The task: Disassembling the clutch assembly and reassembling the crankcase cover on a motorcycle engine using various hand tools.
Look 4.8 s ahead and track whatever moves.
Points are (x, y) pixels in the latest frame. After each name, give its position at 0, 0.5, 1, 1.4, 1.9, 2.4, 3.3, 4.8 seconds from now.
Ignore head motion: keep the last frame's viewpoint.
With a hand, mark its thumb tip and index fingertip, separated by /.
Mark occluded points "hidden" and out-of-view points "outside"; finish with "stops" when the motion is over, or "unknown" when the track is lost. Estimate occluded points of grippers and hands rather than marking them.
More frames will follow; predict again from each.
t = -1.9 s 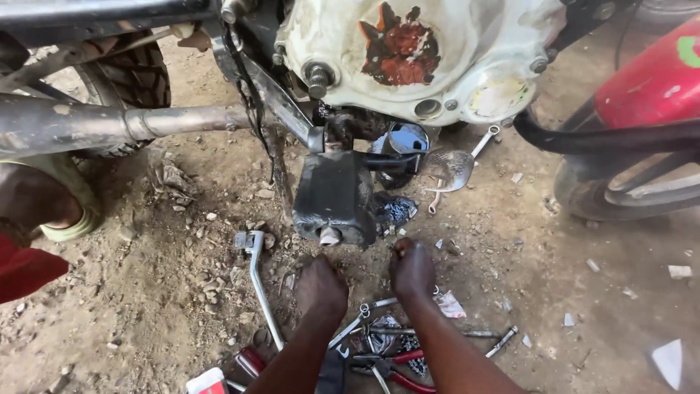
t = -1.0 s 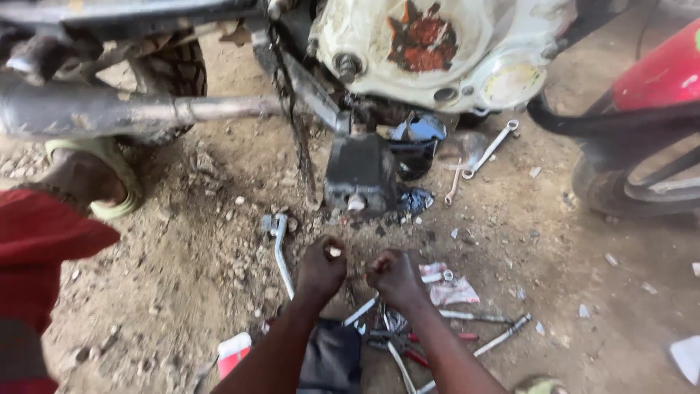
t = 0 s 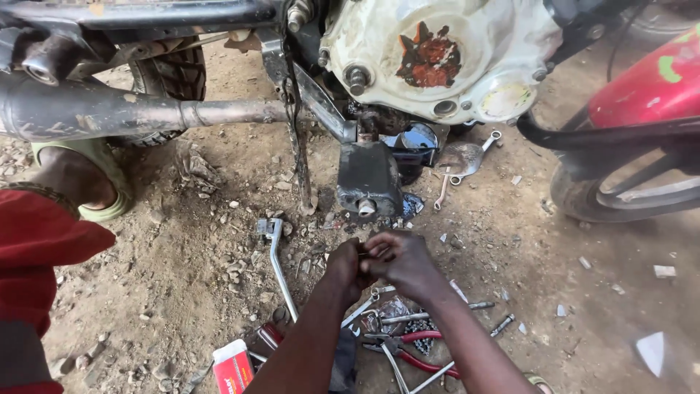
long steel socket wrench: (432, 313) (468, 315) (475, 329) (430, 324) hidden hidden hidden hidden
thin cover bolt: hidden hidden hidden hidden hidden (512, 230) outside (509, 116)
left hand: (356, 246)/(372, 247) (373, 272)/(371, 266) (369, 270)/(377, 276) (370, 270)/(379, 275) (428, 282)/(426, 283) (502, 214)/(502, 214) (411, 13)/(362, 39) (441, 41)/(415, 91)
right hand: (365, 268)/(364, 251) (403, 329)/(403, 342) (425, 342)/(437, 349) (434, 316)/(436, 286) (455, 296)/(451, 286) (546, 227)/(517, 224) (617, 13)/(641, 8) (494, 138)/(486, 142)

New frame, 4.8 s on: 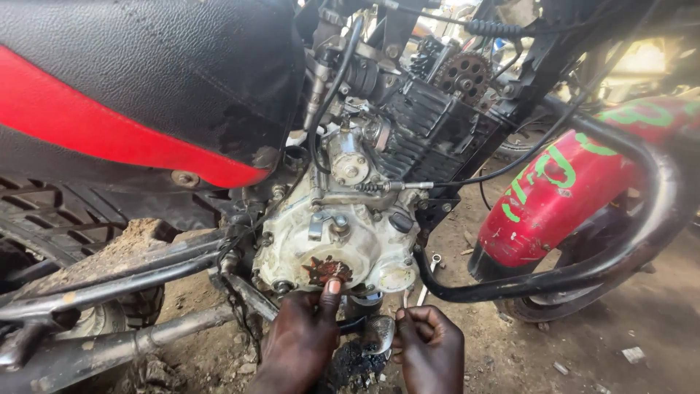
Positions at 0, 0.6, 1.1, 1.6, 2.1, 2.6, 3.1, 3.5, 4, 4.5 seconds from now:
left hand: (334, 288)/(330, 310) (304, 307)/(325, 303) (336, 368)/(344, 362) (374, 317)/(365, 301) (372, 329)/(368, 291) (377, 324)/(372, 293) (374, 323)/(363, 294) (374, 322)/(367, 293) (377, 317)/(366, 290) (376, 321)/(355, 295)
right hand: (400, 319)/(396, 323) (365, 316)/(366, 310) (386, 299)/(386, 288) (399, 300)/(397, 293) (397, 295)/(400, 285) (396, 308)/(403, 292) (394, 303)/(401, 292) (400, 300)/(409, 290) (401, 299)/(410, 291) (396, 306)/(399, 288)

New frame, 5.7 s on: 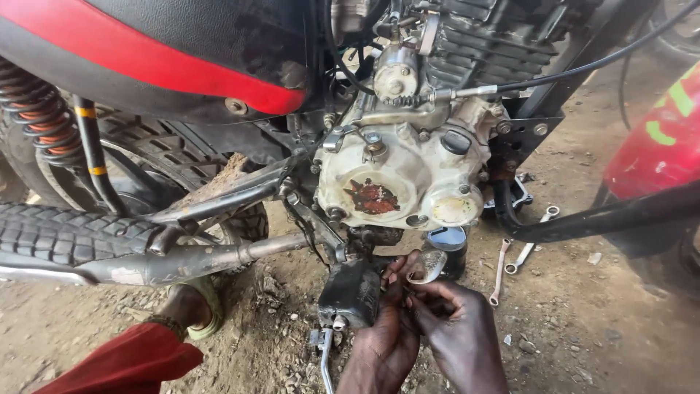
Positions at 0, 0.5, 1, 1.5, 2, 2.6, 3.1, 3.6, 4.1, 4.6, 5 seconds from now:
thin cover bolt: (413, 298) (393, 253) (405, 241) (411, 241) hidden hidden hidden hidden hidden hidden hidden
metal brake pedal: (427, 266) (427, 266) (427, 266) (427, 266) (427, 266) (427, 266) (427, 266) (427, 266) (427, 266) (400, 296) (391, 295)
left hand: (397, 278)/(401, 262) (386, 338)/(400, 331) unknown
right hand: (410, 316)/(405, 299) (396, 277)/(393, 274) (406, 255)/(409, 255) (414, 248)/(412, 251) (397, 264)/(403, 244) (385, 297)/(407, 242) (395, 308)/(407, 248) (403, 310)/(418, 264) (515, 284)/(505, 268) (435, 290)/(420, 285) (430, 290)/(414, 287)

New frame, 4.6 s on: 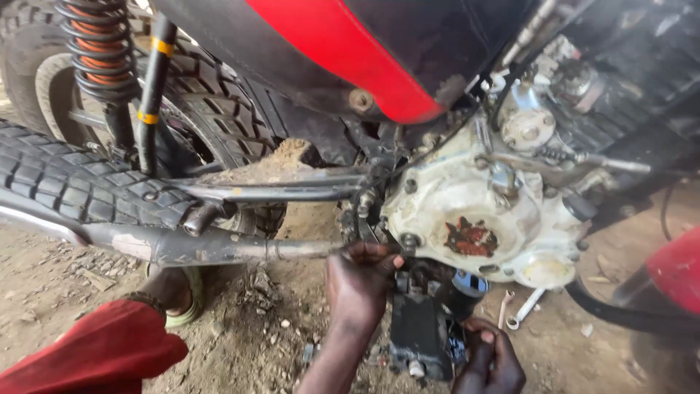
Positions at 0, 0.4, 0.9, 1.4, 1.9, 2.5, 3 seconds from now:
left hand: (398, 259)/(395, 256) (395, 263)/(394, 256) (400, 270)/(404, 263) (395, 274)/(399, 264) (396, 269)/(401, 264) (391, 279)/(403, 266) (403, 257)/(404, 270)

